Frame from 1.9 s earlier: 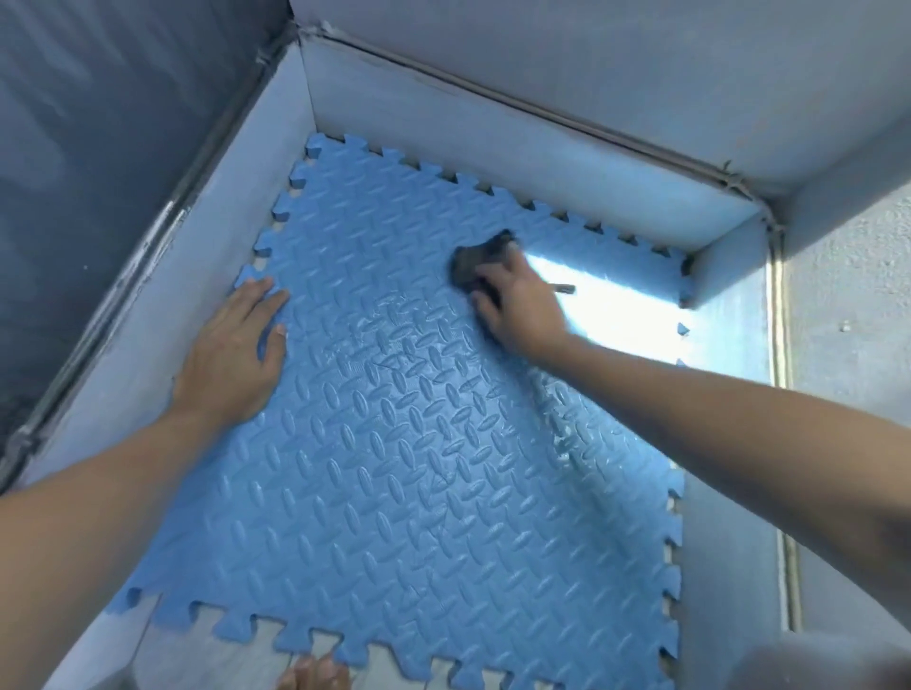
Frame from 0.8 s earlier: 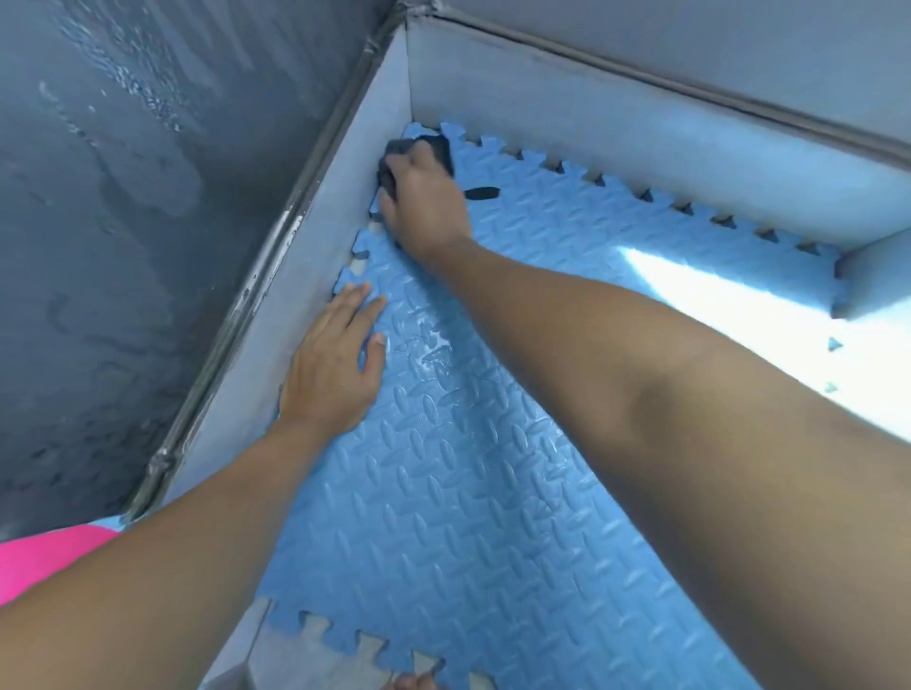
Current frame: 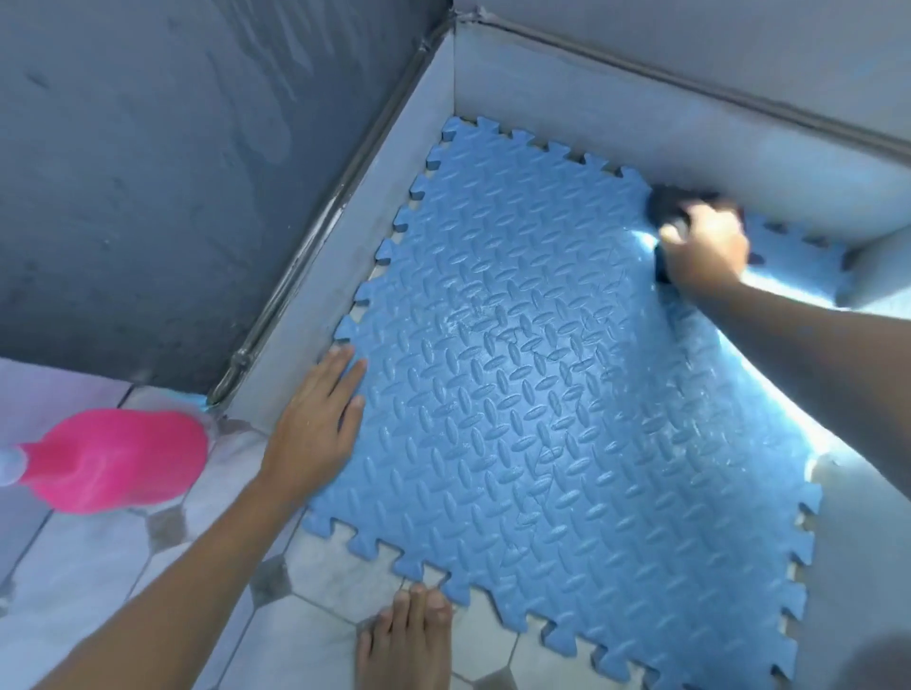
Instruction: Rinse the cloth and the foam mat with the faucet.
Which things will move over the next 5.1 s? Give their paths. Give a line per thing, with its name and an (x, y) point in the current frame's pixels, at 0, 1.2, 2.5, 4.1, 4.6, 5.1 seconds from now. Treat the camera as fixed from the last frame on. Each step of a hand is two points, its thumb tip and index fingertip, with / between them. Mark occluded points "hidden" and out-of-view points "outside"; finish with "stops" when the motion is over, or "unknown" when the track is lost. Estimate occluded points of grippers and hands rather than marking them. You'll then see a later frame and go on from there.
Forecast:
black and yellow cloth: (683, 213) (463, 401) (628, 353) (121, 459) (86, 493) (86, 493)
pink spray bottle: (111, 460) (111, 460) (111, 460) outside outside outside
left hand: (356, 397)/(355, 362) (346, 420)/(332, 380) (455, 299)/(438, 258) (131, 458)/(20, 459) (254, 451)/(229, 454) (347, 455)/(286, 424)
right hand: (672, 229)/(681, 209) (489, 419)/(465, 404) (633, 368)/(610, 347) (175, 459)/(176, 420) (301, 462)/(261, 452) (448, 315)/(421, 301)

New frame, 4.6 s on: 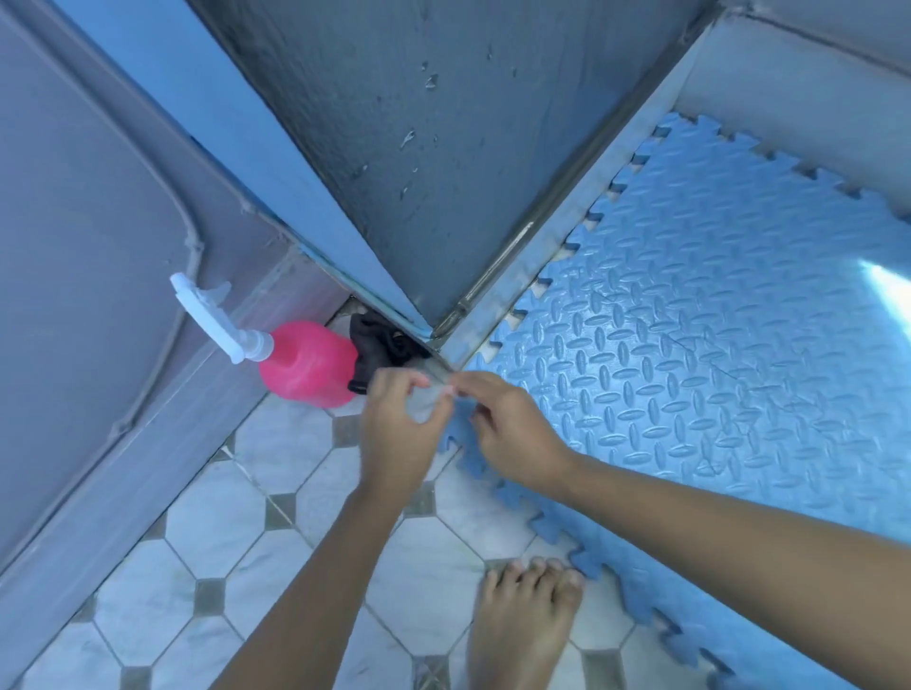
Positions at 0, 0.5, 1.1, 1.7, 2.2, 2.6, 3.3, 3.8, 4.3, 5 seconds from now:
blue foam puzzle mat: (740, 391) (783, 411) (760, 375) (768, 228) (734, 231) (747, 207) (720, 199) (708, 199) (761, 191) (765, 161)
left hand: (443, 386)/(422, 383) (528, 410)/(471, 371) (678, 157)/(575, 201) outside unknown
right hand: (484, 406)/(448, 388) (662, 306)/(643, 288) outside unknown

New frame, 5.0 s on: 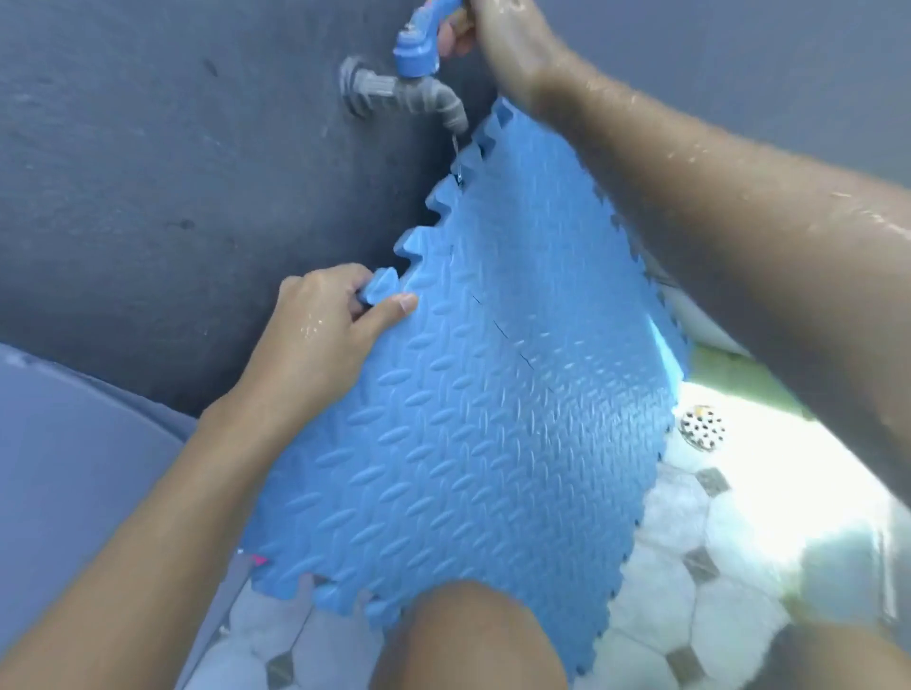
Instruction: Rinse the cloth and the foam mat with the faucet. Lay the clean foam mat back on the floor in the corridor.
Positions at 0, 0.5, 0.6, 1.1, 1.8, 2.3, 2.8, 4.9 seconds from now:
blue foam puzzle mat: (491, 398) (627, 503) (702, 543) outside hidden hidden outside outside
pink spray bottle: (283, 541) (283, 541) (283, 541) (283, 541) (283, 541) (283, 541) (283, 541) (314, 505)
blue faucet lever handle: (428, 21) (436, 40) (436, 40) (436, 40) hidden hidden hidden hidden
left hand: (412, 293)/(346, 324) (619, 420)/(540, 416) unknown
right hand: (460, 2)/(442, 65) outside outside unknown

